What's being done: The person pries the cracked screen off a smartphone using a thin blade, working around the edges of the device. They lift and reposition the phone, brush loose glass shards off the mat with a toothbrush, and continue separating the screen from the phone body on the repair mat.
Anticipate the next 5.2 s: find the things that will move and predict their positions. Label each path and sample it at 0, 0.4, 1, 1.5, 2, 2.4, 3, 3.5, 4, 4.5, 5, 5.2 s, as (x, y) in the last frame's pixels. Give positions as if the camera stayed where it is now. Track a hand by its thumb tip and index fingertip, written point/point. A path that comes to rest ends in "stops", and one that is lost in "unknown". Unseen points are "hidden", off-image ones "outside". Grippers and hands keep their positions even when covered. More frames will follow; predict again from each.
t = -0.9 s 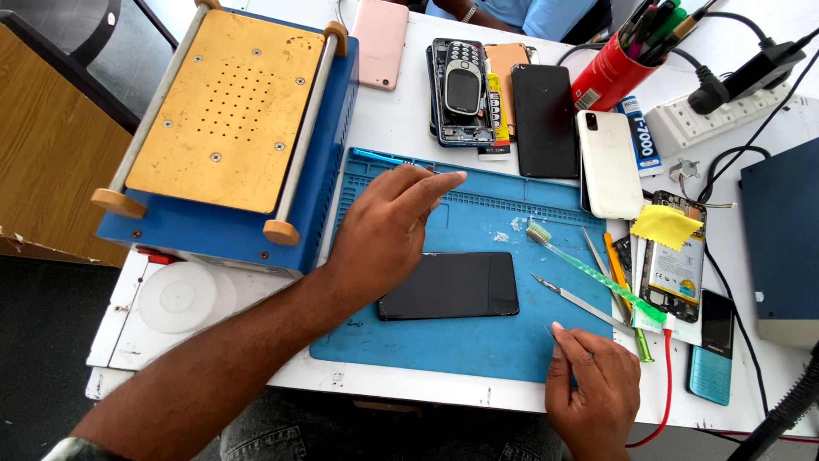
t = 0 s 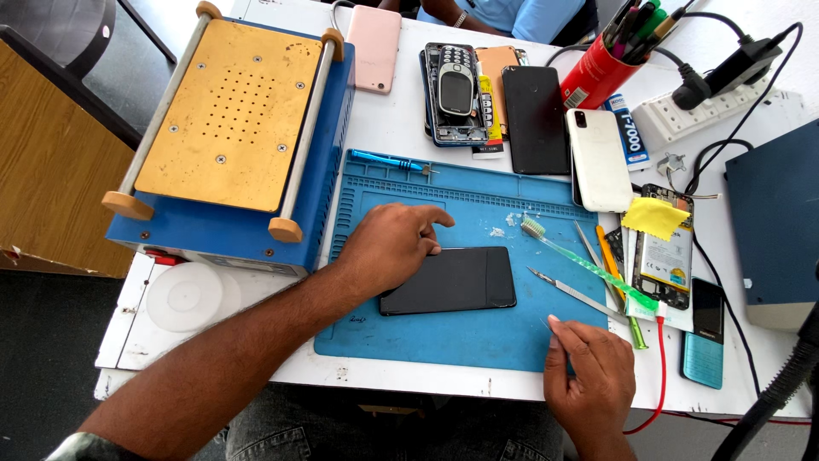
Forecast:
small thin metal pry blade: hidden hidden hidden hidden hidden hidden (561, 367) (566, 365) (577, 373) (585, 375) (571, 353) (562, 352)
left hand: (436, 247)/(446, 226) (448, 241)/(457, 219) (465, 268)/(458, 238) (452, 237)/(451, 227) (458, 235)/(461, 225) (456, 235)/(455, 226) (451, 237)/(481, 214) (461, 244)/(467, 227) (471, 253)/(486, 237) (504, 320)/(478, 257) (499, 296)/(489, 235) (495, 279)/(497, 235)
right hand: (553, 339)/(553, 323) (553, 338)/(553, 322) (552, 339)/(551, 323) (551, 338)/(550, 321) (551, 339)/(550, 322) (550, 339)/(549, 322) (548, 339)/(548, 320) (550, 335)/(550, 318) (567, 342)/(565, 328) (573, 346)/(571, 330) (558, 331)/(555, 313) (550, 328)/(547, 310)

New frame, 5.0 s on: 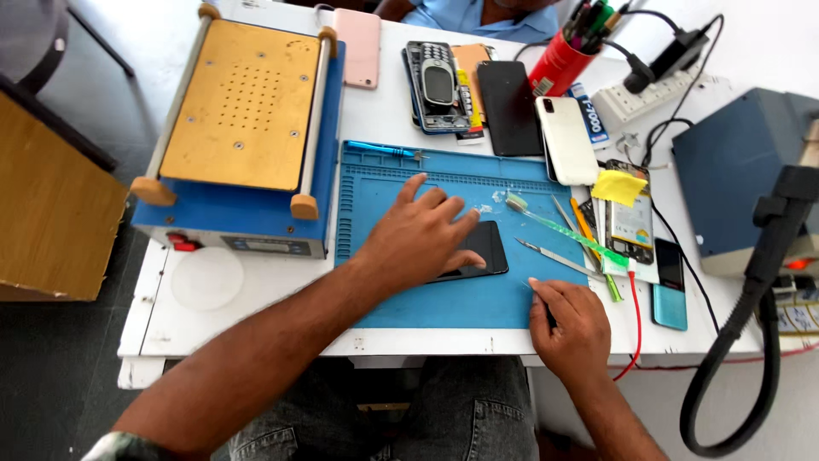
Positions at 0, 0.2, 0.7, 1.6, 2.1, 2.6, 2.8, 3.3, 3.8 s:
small thin metal pry blade: (550, 316) (543, 316) (539, 318) (490, 270) (493, 269) (497, 265) (504, 261) (513, 256) (470, 263)
left hand: (483, 269)/(470, 216) (478, 254)/(477, 214) (422, 219)/(437, 197) (442, 234)/(440, 215) (439, 232)/(436, 212) stops
right hand: (537, 298)/(534, 282) (530, 296)/(526, 280) (526, 297)/(523, 282) (522, 279)/(501, 258) (524, 283)/(506, 258) (516, 272)/(509, 250) (518, 274)/(508, 249) (519, 273)/(509, 252) (492, 271)/(479, 250)

